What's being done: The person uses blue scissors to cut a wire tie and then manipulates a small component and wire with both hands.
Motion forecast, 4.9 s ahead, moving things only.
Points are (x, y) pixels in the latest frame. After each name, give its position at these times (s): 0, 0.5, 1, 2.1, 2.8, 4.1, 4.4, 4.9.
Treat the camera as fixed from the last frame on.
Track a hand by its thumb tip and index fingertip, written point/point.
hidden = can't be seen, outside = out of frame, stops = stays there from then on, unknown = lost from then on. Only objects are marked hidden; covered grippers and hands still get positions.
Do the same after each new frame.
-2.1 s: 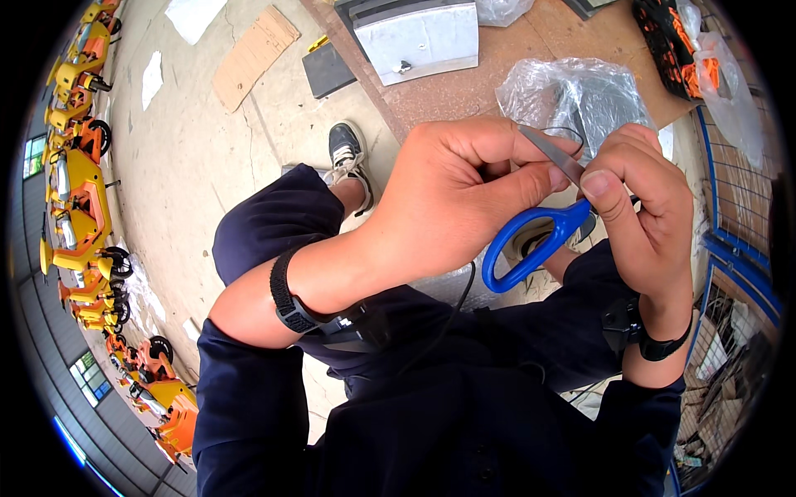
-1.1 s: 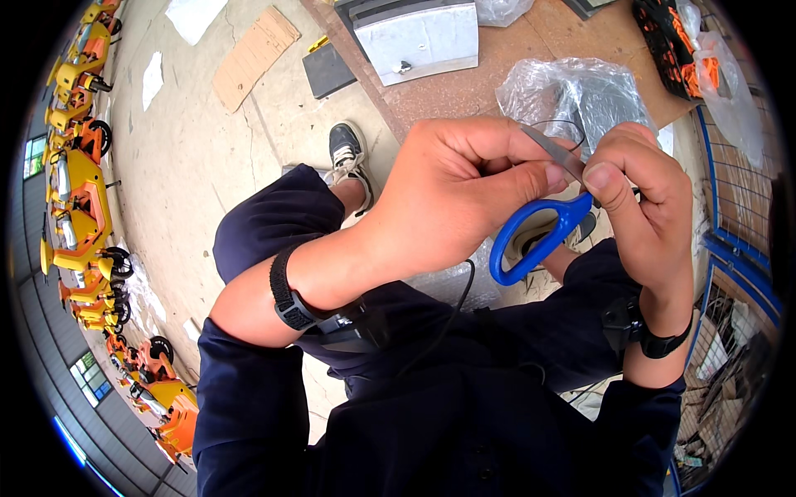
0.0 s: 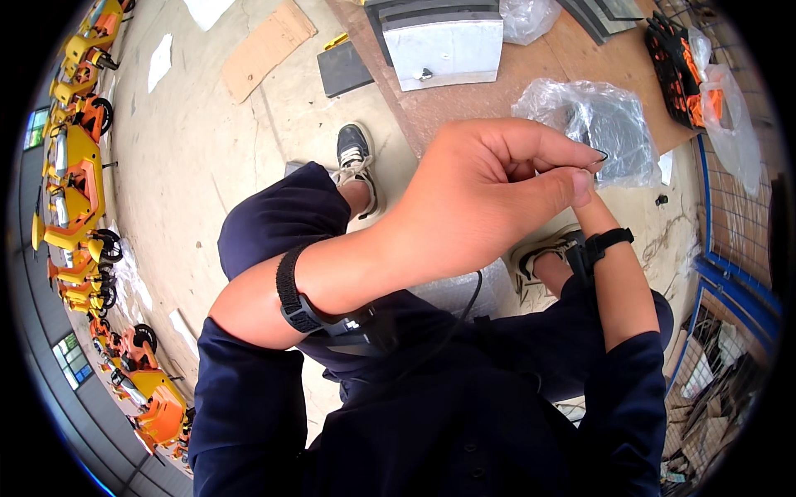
blue-handled scissors: (542, 130) (529, 144) stops
thin black wire with small component: (599, 158) (609, 164) (603, 197) (601, 220) (584, 166) (582, 193) (578, 197) (573, 211)
left hand: (573, 186)/(591, 161) (582, 181)/(596, 161) (572, 198)/(589, 188) (580, 227)/(586, 219) (569, 186)/(569, 181) (564, 191)/(566, 193) (557, 189)/(560, 194) (555, 200)/(549, 211)
right hand: (556, 159)/(559, 139) (611, 176)/(602, 147) (618, 200)/(613, 201) (617, 215)/(610, 221) (593, 193)/(598, 173) (588, 205)/(594, 193) (582, 208)/(591, 198) (580, 221)/(590, 220)

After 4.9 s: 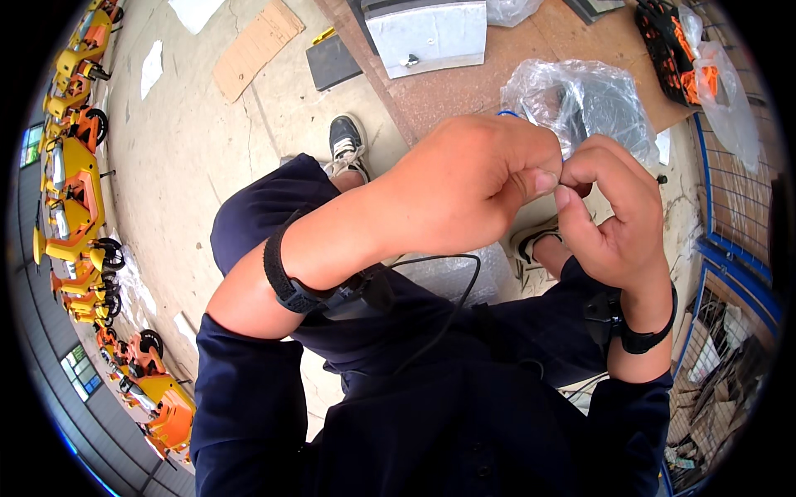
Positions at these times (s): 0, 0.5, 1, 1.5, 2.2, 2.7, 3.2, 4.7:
thin black wire with small component: (560, 181) (562, 179) (567, 177) (564, 174) (565, 175) (569, 161) (555, 144) (563, 160)
left hand: (539, 171)/(534, 182) (538, 173)/(536, 184) (531, 172)/(538, 185) (540, 167)/(544, 177) (538, 174)/(542, 184) (552, 163)/(556, 176) (541, 140)/(549, 156) (537, 163)/(548, 154)
right hand: (568, 191)/(577, 189) (570, 192)/(578, 191) (574, 186)/(584, 185) (572, 185)/(577, 179) (570, 182)/(581, 183) (579, 172)/(590, 177) (607, 155)/(614, 158) (578, 168)/(572, 172)

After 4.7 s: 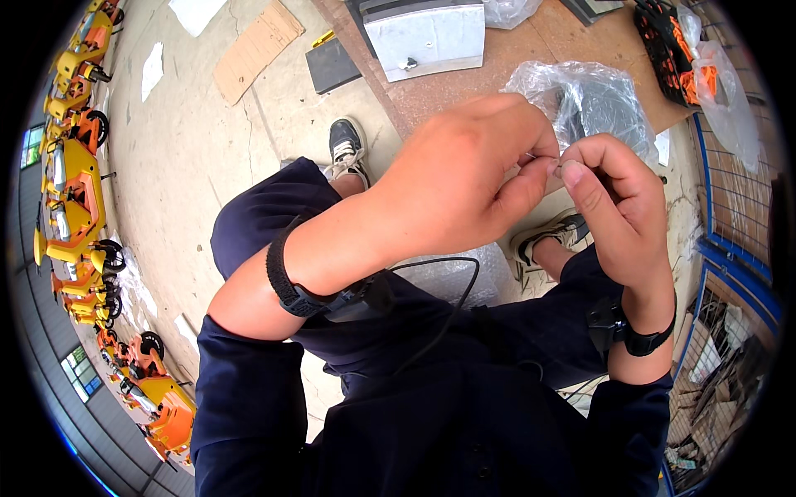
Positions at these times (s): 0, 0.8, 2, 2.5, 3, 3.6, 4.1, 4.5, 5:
thin black wire with small component: (558, 163) (562, 150) (549, 192) (554, 196) (599, 177) (575, 159) (585, 170) (582, 169) (576, 177)
left hand: (532, 165)/(543, 157) (552, 128)/(544, 126) (502, 140)/(500, 148) (516, 145)/(514, 154) (560, 157)/(568, 162) (541, 166)/(544, 161) (560, 173)/(567, 168) (554, 167)/(558, 166) (543, 185)/(552, 185)

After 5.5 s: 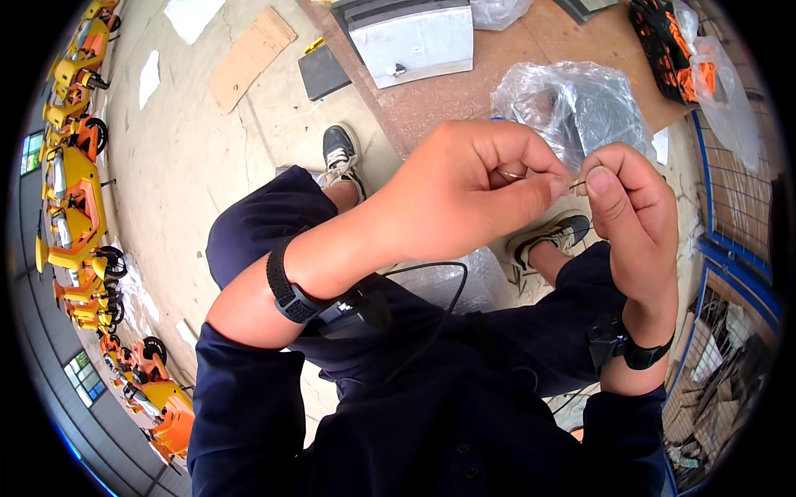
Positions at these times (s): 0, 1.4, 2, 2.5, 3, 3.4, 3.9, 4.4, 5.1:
blue-handled scissors: hidden (542, 151) (589, 140) (658, 128) (574, 215) (573, 213) (589, 208) (593, 187) (574, 214)
thin black wire with small component: (577, 183) (534, 132) (551, 125) (562, 131) (567, 143) (566, 149) (559, 136) (566, 148) (565, 145)
left hand: (548, 193)/(558, 189) (515, 145)/(528, 150) (531, 154)/(549, 147) (542, 170)/(564, 150) (534, 189)/(560, 164) (531, 189)/(552, 175) (535, 180)/(548, 171) (534, 175)/(548, 166) (534, 187)/(559, 165)
right hand: (595, 172)/(581, 181) (535, 128)/(541, 117) (531, 143)/(534, 131) (651, 101)/(635, 121) (568, 199)/(573, 203) (569, 195)/(574, 199) (584, 188)/(584, 200) (598, 165)/(597, 186) (570, 195)/(578, 201)

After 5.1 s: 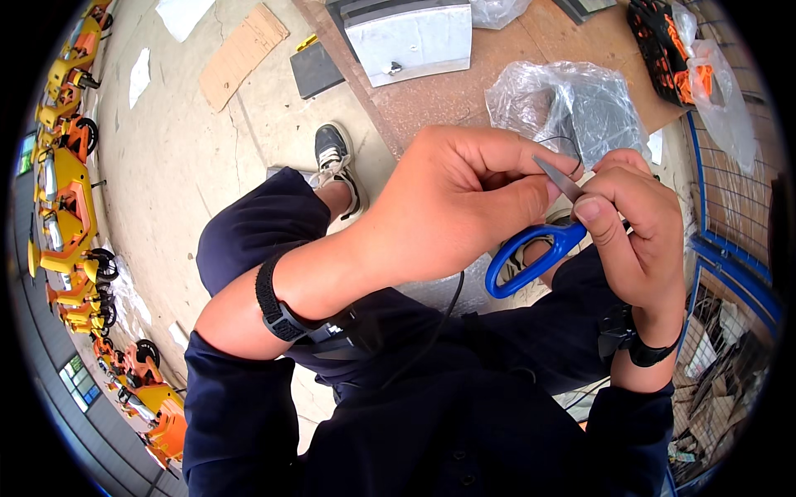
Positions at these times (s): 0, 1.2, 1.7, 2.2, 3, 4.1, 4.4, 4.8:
blue-handled scissors: (577, 219) (577, 218) (583, 207) (599, 183) (576, 211) (572, 216) (575, 212) (583, 209)
left hand: (543, 194)/(568, 172) (537, 188)/(565, 171) (540, 184)/(553, 185) (546, 182)/(560, 175) (542, 187)/(566, 176) (539, 191)/(574, 177) (545, 190)/(572, 180) (542, 188)/(560, 181)
right hand: (578, 203)/(586, 208) (577, 200)/(582, 207) (581, 190)/(583, 196) (607, 161)/(606, 175) (574, 192)/(582, 201) (571, 199)/(580, 207) (574, 194)/(582, 203) (579, 189)/(585, 198)

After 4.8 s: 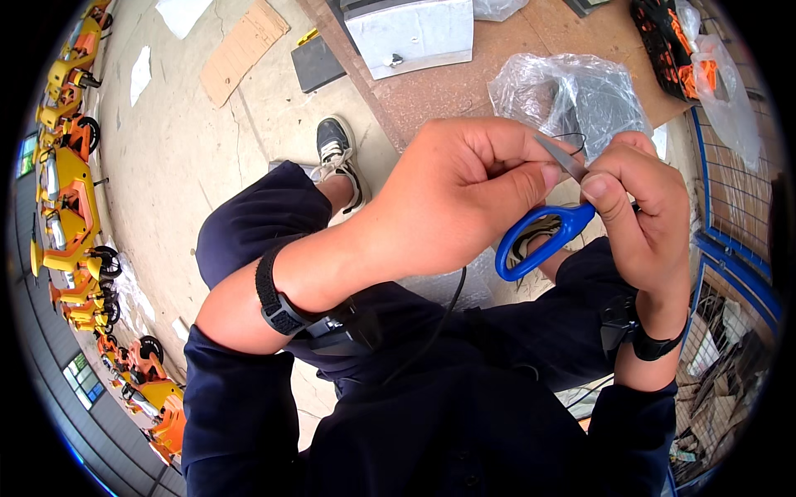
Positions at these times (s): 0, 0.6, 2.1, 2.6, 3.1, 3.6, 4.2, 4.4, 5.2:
blue-handled scissors: (587, 200) (604, 193) (634, 150) (633, 179) stops
thin black wire with small component: (578, 140) (575, 140) (577, 151) (575, 162) (575, 175) (576, 182) (581, 182) (578, 185) (584, 192)
left hand: (545, 178)/(563, 171) (542, 170)/(568, 153) (549, 169)/(570, 160) (543, 171)/(555, 145) (534, 172)/(556, 162) (552, 195)/(562, 182) (548, 191)/(556, 181) (552, 188)/(562, 183) (568, 205)/(576, 194)
right hand: (583, 179)/(589, 189) (609, 173)/(610, 181) (614, 161)/(591, 121) (583, 175)/(586, 173) (588, 186)/(588, 188) (596, 183)/(593, 188) (604, 178)/(597, 184) (595, 184)/(592, 189) (597, 185)/(593, 190)

